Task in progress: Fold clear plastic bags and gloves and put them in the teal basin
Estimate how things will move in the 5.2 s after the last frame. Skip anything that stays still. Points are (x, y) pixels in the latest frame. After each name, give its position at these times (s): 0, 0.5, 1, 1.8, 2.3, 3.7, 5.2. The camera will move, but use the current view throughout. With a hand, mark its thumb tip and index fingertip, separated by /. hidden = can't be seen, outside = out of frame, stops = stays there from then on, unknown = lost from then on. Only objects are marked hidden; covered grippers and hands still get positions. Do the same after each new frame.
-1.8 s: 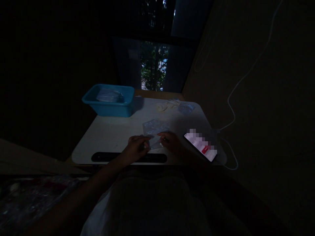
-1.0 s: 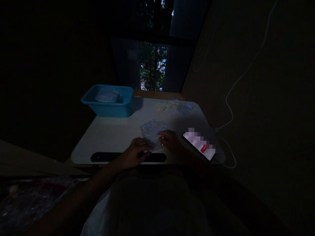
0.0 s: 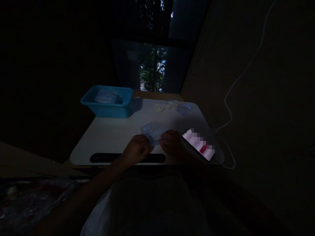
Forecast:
left hand: (150, 146)/(151, 147) (149, 153)/(150, 145) (143, 147)/(142, 144) (142, 144)/(146, 141) (142, 147)/(147, 143) (147, 148)/(147, 136) (147, 149)/(152, 141)
right hand: (162, 144)/(159, 143) (162, 139)/(160, 141) (155, 131)/(153, 131) (153, 131)/(151, 128) (153, 131)/(152, 128) (166, 136)/(164, 132) (169, 133)/(167, 131)

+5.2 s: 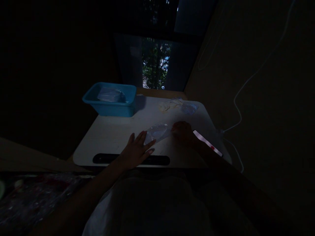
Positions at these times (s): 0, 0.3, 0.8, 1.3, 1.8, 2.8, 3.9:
left hand: (151, 151)/(156, 141) (151, 151)/(156, 141) (151, 151)/(156, 141) (151, 151)/(156, 141) (152, 151)/(156, 141) (152, 152)/(156, 142) (152, 152)/(151, 137)
right hand: (173, 134)/(172, 132) (174, 134)/(173, 134) (173, 134)/(172, 135) (176, 131)/(173, 128) (166, 146)/(165, 134) (166, 142)/(164, 131) (157, 139)/(155, 129)

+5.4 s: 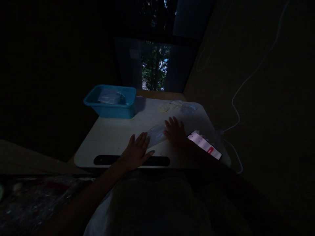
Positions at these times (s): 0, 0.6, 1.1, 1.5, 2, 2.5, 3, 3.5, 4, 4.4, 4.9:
clear plastic bag: (156, 135) (155, 135) (154, 138) (154, 141) (153, 143) (152, 141) (153, 139) stops
left hand: (152, 153)/(150, 138) (148, 148)/(149, 135) (146, 149)/(148, 136) (147, 154)/(150, 152) (145, 152)/(150, 147) (145, 150)/(149, 149) (149, 150)/(147, 153) (147, 148)/(146, 147) (145, 144)/(146, 145) (144, 143)/(145, 145) (149, 149)/(151, 138)
right hand: (164, 132)/(165, 122) (157, 149)/(155, 146) (157, 148)/(154, 149) (158, 152)/(155, 150) (162, 149)/(157, 149) (163, 147)/(158, 146) (161, 139)/(160, 141) (159, 135)/(160, 138) (158, 137)/(157, 136) (157, 138)/(156, 131) (157, 138)/(155, 130)

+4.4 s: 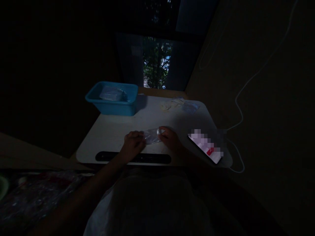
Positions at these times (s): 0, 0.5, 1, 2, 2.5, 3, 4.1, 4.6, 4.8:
left hand: (145, 140)/(146, 142) (150, 147)/(152, 136) (153, 150)/(152, 136) (154, 151)/(152, 136) (154, 151)/(152, 136) (158, 143)/(157, 132) (152, 145)/(150, 134) (152, 145)/(151, 134) (146, 139)/(145, 126)
right hand: (158, 136)/(157, 129) (158, 136)/(156, 128) (159, 135)/(157, 131) (154, 143)/(155, 130) (151, 145)/(154, 130) (153, 147)/(155, 130) (160, 131)/(160, 124) (156, 134)/(160, 137) (158, 134)/(161, 136)

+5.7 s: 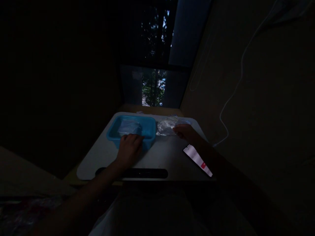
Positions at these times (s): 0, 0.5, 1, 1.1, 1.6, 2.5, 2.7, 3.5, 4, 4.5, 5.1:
clear plastic bag: (166, 128) (147, 117) (134, 117) (134, 119) (135, 128) (134, 130) (121, 113) stops
teal plastic basin: (131, 132) (137, 136) (137, 136) (137, 136) (137, 136) (137, 136) (137, 135) (130, 127) (124, 119) stops
crumpled bluish clear plastic bag: (185, 122) (185, 122) (185, 122) (185, 122) (185, 122) (185, 122) (185, 122) (185, 122) (185, 122) (185, 123) (175, 132)
left hand: (140, 143)/(144, 138) (135, 122)/(137, 124) (126, 119)/(125, 114) (125, 121)/(126, 115) (125, 128)/(131, 124) (126, 129)/(129, 126) (124, 126)/(127, 119) (103, 126)/(109, 126) (109, 133)/(111, 132) (133, 138)/(136, 138) (149, 130)/(151, 131)
right hand: (173, 128)/(177, 131) (153, 117)/(157, 120) (139, 119)/(142, 120) (139, 123)/(142, 123) (139, 125)/(140, 123) (137, 126)/(141, 125) (149, 121)/(149, 118) (150, 122)/(149, 120) (144, 114)/(142, 114) (174, 130)/(176, 126) (167, 138)/(166, 134)

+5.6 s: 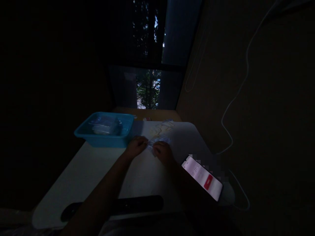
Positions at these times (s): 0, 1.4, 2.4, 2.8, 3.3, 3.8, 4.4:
left hand: (147, 143)/(149, 143) (150, 148)/(154, 148) (150, 148)/(154, 148) (150, 148)/(154, 148) (150, 148)/(154, 148) (150, 148)/(153, 148) (149, 146)/(152, 146)
right hand: (154, 148)/(151, 148) (162, 146)/(158, 145) stops

